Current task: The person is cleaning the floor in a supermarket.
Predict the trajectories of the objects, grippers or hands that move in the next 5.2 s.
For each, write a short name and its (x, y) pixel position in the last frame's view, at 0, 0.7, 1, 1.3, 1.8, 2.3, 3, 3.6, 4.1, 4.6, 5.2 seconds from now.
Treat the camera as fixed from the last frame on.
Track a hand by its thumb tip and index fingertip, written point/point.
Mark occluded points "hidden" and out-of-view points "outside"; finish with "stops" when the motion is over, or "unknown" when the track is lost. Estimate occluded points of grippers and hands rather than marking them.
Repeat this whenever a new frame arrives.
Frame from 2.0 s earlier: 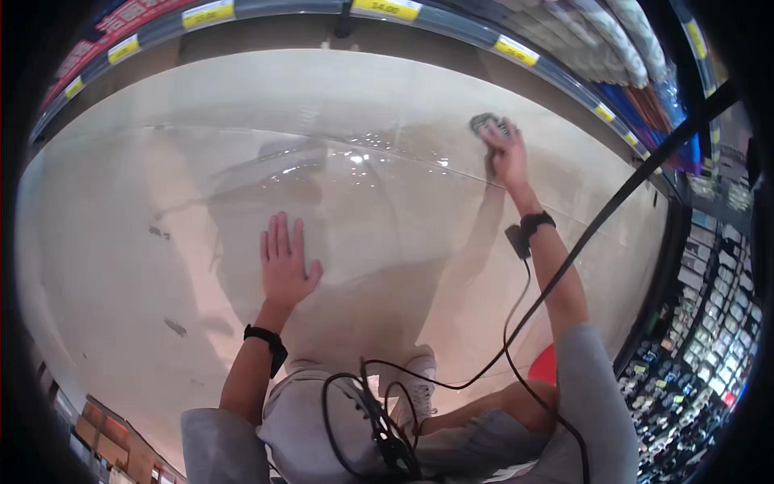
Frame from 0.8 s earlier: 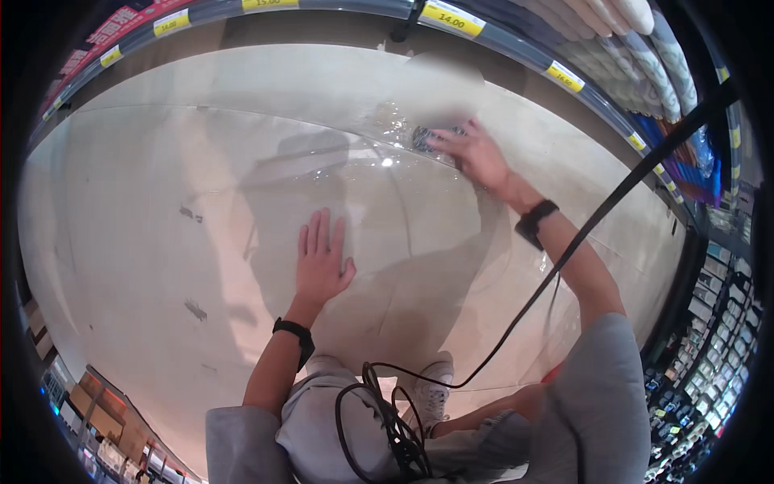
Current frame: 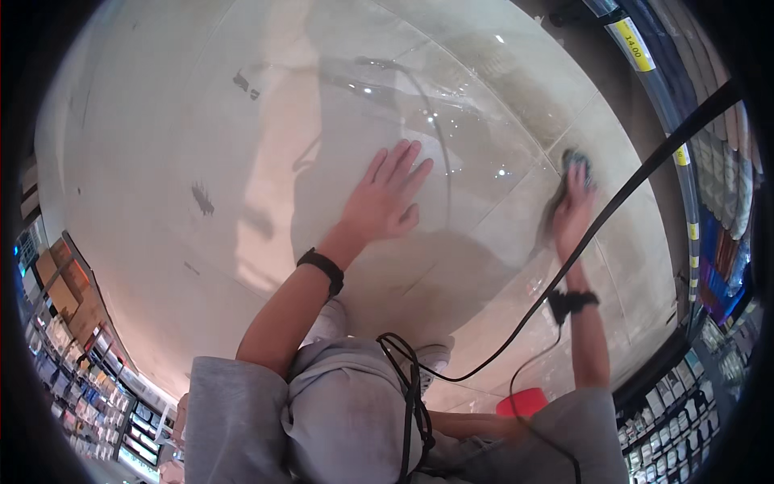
steel wool scrubber: (577, 167) (453, 32) (491, 66) (555, 201) (576, 237) (277, 60) (157, 104) (163, 94) (156, 111) (171, 162) (199, 329)
left hand: (411, 206)/(426, 163) (426, 199)/(436, 155) (441, 188)/(450, 151) (453, 177)/(457, 138) (220, 280)/(187, 286) (234, 291)/(204, 298) (239, 280)/(213, 287) (241, 280)/(213, 290) (240, 286)/(220, 294) (304, 331)/(296, 344) (396, 303)/(395, 330)
right hand: (571, 199)/(573, 163) (448, 55)/(446, 26) (480, 89)/(477, 60) (539, 207)/(556, 192) (552, 229)/(565, 225) (292, 78)/(278, 59) (172, 118)/(165, 102) (181, 96)/(167, 93) (172, 112)/(160, 110) (175, 155)/(172, 157) (190, 322)/(194, 319)

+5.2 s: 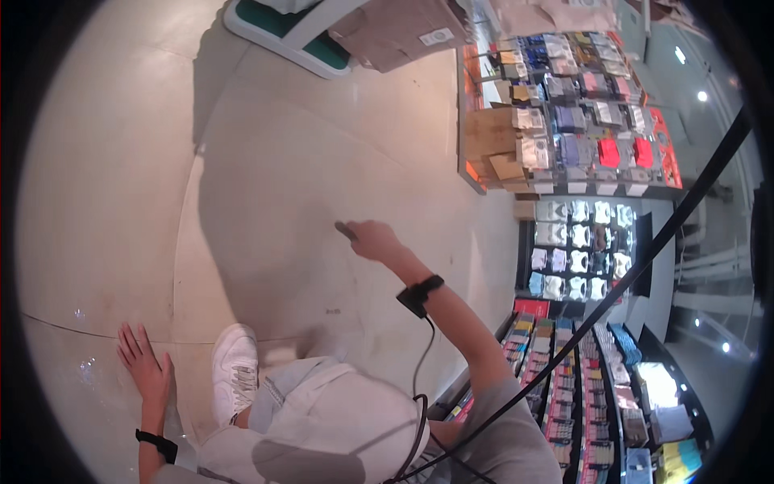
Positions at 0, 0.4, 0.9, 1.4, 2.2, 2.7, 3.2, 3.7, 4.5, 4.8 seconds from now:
steel wool scrubber: (347, 230) (230, 175) (218, 150) (233, 137) (216, 136) (174, 177) stops
left hand: (161, 356)/(136, 325) (190, 381)/(140, 328) (194, 392)/(150, 348) (197, 366)/(156, 319) (187, 359)/(146, 309) (138, 374)/(108, 396) (124, 382)/(102, 420) (131, 382)/(108, 420) (137, 397)/(109, 428) (137, 398)/(110, 429)
right hand: (357, 241)/(352, 232) (248, 191)/(228, 174) (232, 177)/(214, 160) (249, 165)/(232, 146) (233, 151)/(216, 138) (184, 194)/(155, 162) unknown

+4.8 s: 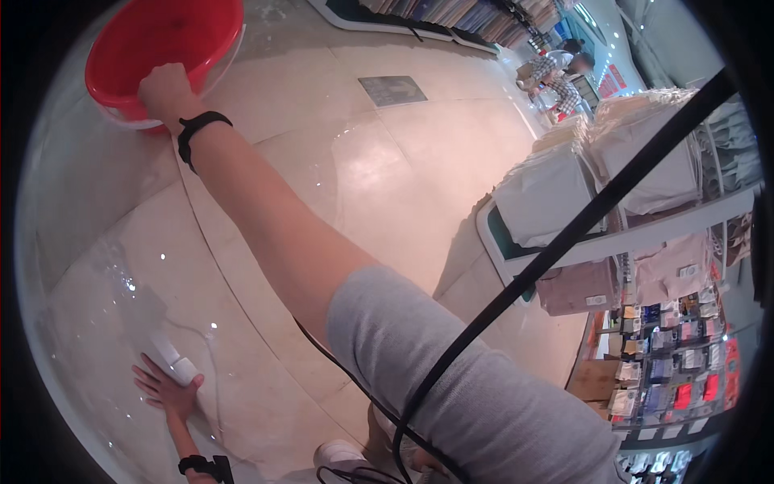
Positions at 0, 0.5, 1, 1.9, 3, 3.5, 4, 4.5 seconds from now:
red plastic bucket: (163, 56) (151, 84) (168, 89) (183, 74) (200, 95) (209, 108) (220, 95) (202, 106)
right hand: (153, 99)/(152, 100) (164, 86)/(167, 82) (170, 103)/(180, 92) (176, 121)/(181, 109) (191, 143)/(175, 133) (199, 156)/(186, 148) (190, 135)/(187, 130) (191, 149)/(183, 144)

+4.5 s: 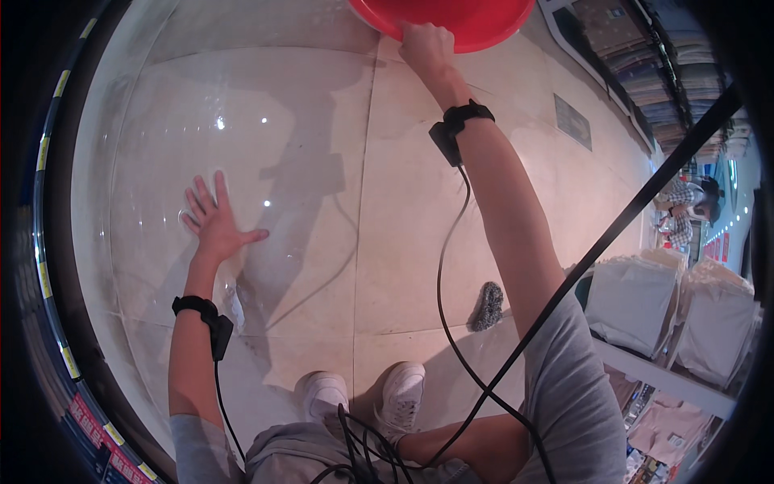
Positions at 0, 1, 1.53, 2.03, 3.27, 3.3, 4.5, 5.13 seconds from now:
steel wool scrubber: (487, 306) (487, 306) (487, 306) (487, 306) (487, 306) (487, 306) (339, 261) (485, 266)
red plastic bucket: (441, 16) (459, 29) (458, 34) (463, 11) (419, 57) stops
right hand: (407, 40)/(401, 31) (402, 52)/(400, 42) (406, 53)/(403, 42) (420, 26)/(425, 21) (491, 289)/(511, 263) (479, 305)/(500, 281) (342, 280)/(322, 263) (458, 271)/(465, 252)

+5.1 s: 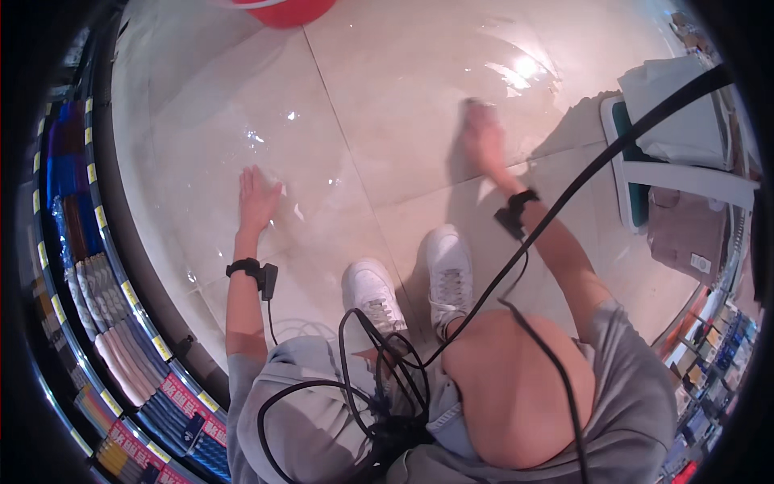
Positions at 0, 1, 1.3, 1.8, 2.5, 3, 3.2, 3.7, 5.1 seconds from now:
steel wool scrubber: (476, 113) (530, 154) (532, 139) (504, 160) (394, 199) (396, 201) (453, 185) (353, 93) (445, 123)
left hand: (272, 191)/(250, 173) (297, 210)/(260, 186) stops
right hand: (464, 134)/(462, 114) (534, 159)/(526, 151) (522, 153)/(512, 144) (511, 172)/(497, 168) (394, 222)/(381, 218) (410, 210)/(392, 209) (450, 190)/(440, 188) (354, 92)/(345, 81) (445, 139)/(445, 119)

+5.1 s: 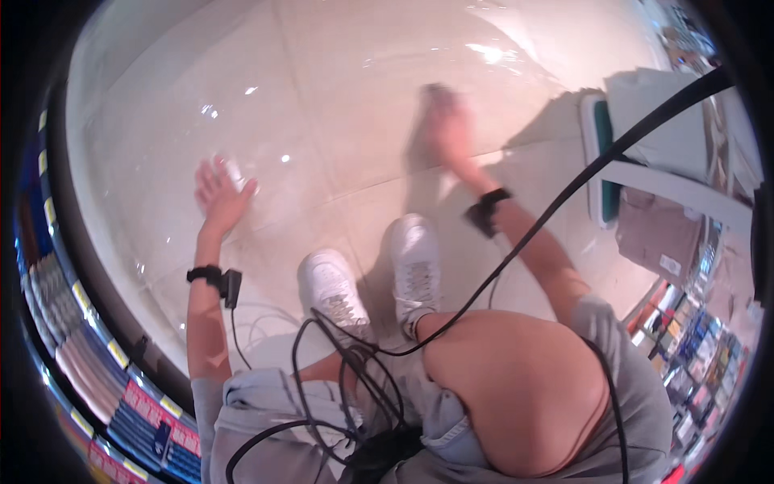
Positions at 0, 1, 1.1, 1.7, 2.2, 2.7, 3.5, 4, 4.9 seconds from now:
steel wool scrubber: (440, 99) (580, 136) (565, 147) (541, 141) (537, 142) (521, 153) (534, 129) (445, 145) (313, 166)
left hand: (256, 180)/(218, 154) (275, 156)/(240, 128) (255, 179)/(219, 154) unknown
right hand: (435, 116)/(438, 95) (577, 140)/(585, 125) (554, 152)/(563, 139) (546, 160)/(533, 142) (543, 160)/(538, 149) (536, 161)/(532, 139) (521, 153)/(524, 127) (472, 161)/(454, 139) (348, 176)/(343, 141)

